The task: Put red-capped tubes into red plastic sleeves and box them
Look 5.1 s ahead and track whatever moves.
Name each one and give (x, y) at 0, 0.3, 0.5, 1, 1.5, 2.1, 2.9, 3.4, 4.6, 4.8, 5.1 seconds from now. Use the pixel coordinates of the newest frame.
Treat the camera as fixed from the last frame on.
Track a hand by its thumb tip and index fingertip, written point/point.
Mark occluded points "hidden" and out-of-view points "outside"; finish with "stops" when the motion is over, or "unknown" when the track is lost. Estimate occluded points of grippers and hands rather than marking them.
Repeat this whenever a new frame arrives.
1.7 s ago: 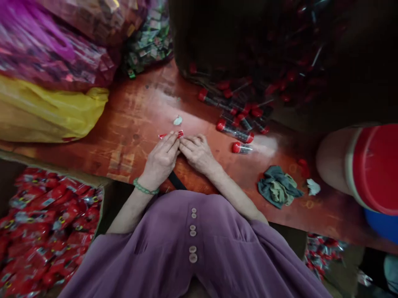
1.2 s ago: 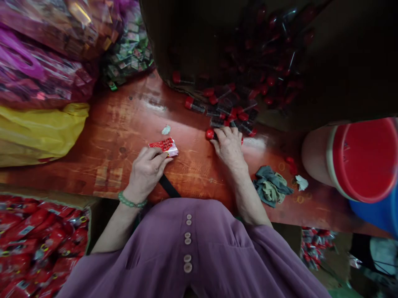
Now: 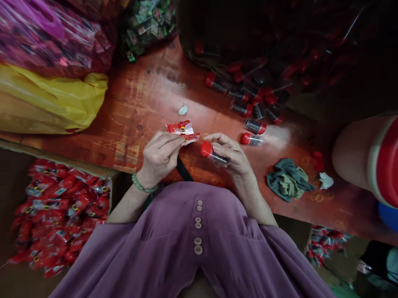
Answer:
red-capped tube: (215, 155) (213, 153) (217, 156) (210, 147) (214, 163) (212, 164) (211, 164) (211, 165) (198, 155) stops
red plastic sleeve: (191, 138) (189, 146) (190, 143) (187, 152) (190, 152) (191, 157) (194, 159) (198, 164) (176, 141) stops
left hand: (181, 143)/(187, 143) (183, 148)/(185, 151) (182, 149)/(186, 150) (192, 155)/(185, 156) (186, 155)/(187, 155) (188, 161)/(193, 162) (192, 163)/(199, 161) (200, 167)/(205, 162) (190, 145)/(190, 156) (191, 145)/(192, 155) (188, 141)/(192, 150)
right hand: (212, 146)/(205, 140) (210, 146)/(204, 140) (212, 149)/(204, 139) (209, 149)/(208, 144) (214, 158)/(205, 144) (206, 157)/(198, 155) (205, 158)/(198, 156) (205, 160)/(201, 157) (197, 156)/(190, 144) stops

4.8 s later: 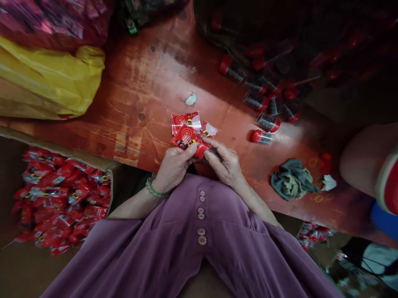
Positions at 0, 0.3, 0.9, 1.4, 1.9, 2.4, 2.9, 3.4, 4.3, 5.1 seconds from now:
red-capped tube: (207, 152) (208, 150) (213, 140) (209, 145) (212, 147) (211, 147) (212, 149) (214, 145) (223, 148) (233, 138)
red plastic sleeve: (185, 138) (185, 135) (188, 132) (189, 130) (190, 132) (190, 128) (190, 127) (195, 135) (204, 141) (209, 142)
left hand: (201, 143)/(200, 152) (197, 138)/(199, 146) (201, 130)/(204, 135) (202, 129)/(202, 135) (202, 129)/(202, 135) (202, 128)/(200, 138) (203, 128)/(204, 137) (201, 143)/(201, 145) (202, 144)/(207, 143) (206, 144)/(208, 145)
right hand: (206, 153)/(199, 139) (207, 152)/(200, 138) (213, 143)/(212, 127) (206, 146)/(204, 133) (209, 147)/(205, 136) (208, 148)/(205, 137) (208, 150)/(208, 132) (214, 143)/(209, 137) (222, 140)/(214, 138) (230, 142)/(228, 128)

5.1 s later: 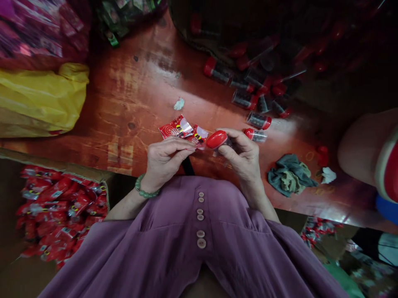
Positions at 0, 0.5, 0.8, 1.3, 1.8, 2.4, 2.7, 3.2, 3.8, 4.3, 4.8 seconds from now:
red-capped tube: (220, 142) (218, 155) (213, 158) (210, 161) (213, 153) (202, 150) (201, 150) (206, 145) (209, 154) (213, 155) (210, 152)
red plastic sleeve: (197, 147) (196, 155) (194, 157) (194, 159) (193, 148) (184, 137) (184, 136) (189, 134) (196, 134) (203, 136) (204, 137)
left hand: (195, 149)/(197, 150) (202, 161)/(201, 154) (203, 161)/(202, 158) (205, 159)/(204, 156) (199, 158)/(200, 154) (196, 144)/(194, 143) (197, 143)/(195, 142) (202, 142)/(201, 140) (214, 144)/(210, 144) (218, 147)/(216, 149) (216, 150)/(210, 141)
right hand: (217, 146)/(215, 132) (212, 161)/(208, 145) (213, 165)/(205, 152) (206, 167)/(197, 157) (210, 155)/(204, 145) (201, 157)/(196, 140) (200, 160)/(197, 141) (206, 154)/(201, 130) (205, 167)/(200, 148) (207, 166)/(200, 152) (206, 165)/(203, 158)

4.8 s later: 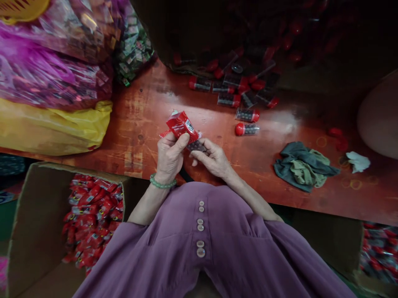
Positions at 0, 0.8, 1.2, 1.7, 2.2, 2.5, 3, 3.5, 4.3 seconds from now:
red plastic sleeve: (183, 128) (196, 135) (197, 139) hidden hidden hidden hidden hidden hidden
red plastic sleeve: (193, 136) (193, 136) (193, 136) (193, 136) (193, 136) (193, 136) (193, 136) (193, 136) (201, 145)
grey-green rag: (303, 166) (303, 166) (303, 166) (303, 166) (291, 159) (304, 163) (307, 166) (315, 166) (302, 164)
left hand: (190, 135)/(192, 133) (205, 137)/(205, 137) (209, 143)/(209, 145) unknown
right hand: (191, 153)/(192, 150) (200, 151)/(205, 148) (198, 158)/(208, 154) (188, 162)/(187, 158) (292, 159)/(304, 149) (309, 171)/(305, 162) (308, 169)/(307, 174) (275, 147)/(272, 147) (243, 130)/(241, 126)

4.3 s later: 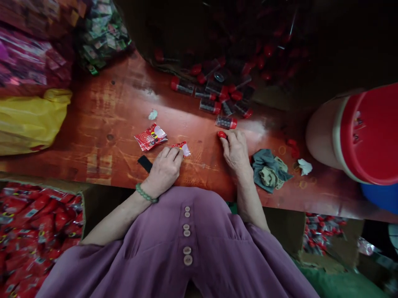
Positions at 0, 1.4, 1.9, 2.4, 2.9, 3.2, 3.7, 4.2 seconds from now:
red-capped tube: (225, 137) (202, 153) (202, 151) (207, 151) (205, 175) (207, 174) (205, 171) (201, 168)
red plastic sleeve: (181, 149) (187, 168) (187, 165) (187, 158) (189, 162) (189, 166) (191, 168) (193, 165)
left hand: (181, 159)/(184, 152) (190, 166)/(186, 174) (192, 164)/(188, 169) (188, 160)/(185, 159) (183, 165)/(187, 163) (183, 169)/(188, 168) (184, 169)/(190, 168) (188, 168)/(195, 166)
right hand: (221, 137)/(220, 133) (187, 160)/(197, 152) (189, 159)/(193, 147) (204, 156)/(201, 142) (201, 164)/(200, 163) (203, 165)/(197, 160) (200, 164)/(194, 162) (197, 157)/(194, 159)

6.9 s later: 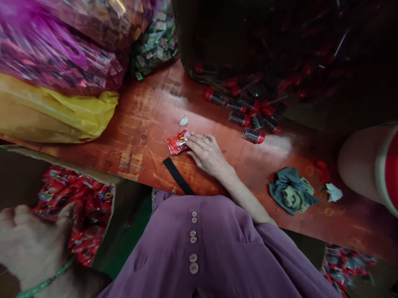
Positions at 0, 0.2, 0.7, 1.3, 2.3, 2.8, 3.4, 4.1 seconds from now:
red-capped tube: (254, 136) (254, 136) (254, 136) (250, 141) (237, 155) (212, 168) (213, 168) (209, 155)
red plastic sleeve: hidden hidden hidden hidden (187, 138) (197, 159) (198, 166) (196, 148)
stack of red plastic sleeves: (178, 142) (179, 142) (189, 140) stops
right hand: (189, 151)/(182, 143) (191, 149)/(184, 147) (220, 145)/(214, 139) (248, 144)/(246, 129) (235, 158)/(238, 147) (215, 166)/(207, 160) (211, 164)/(205, 161) (211, 154)/(207, 147)

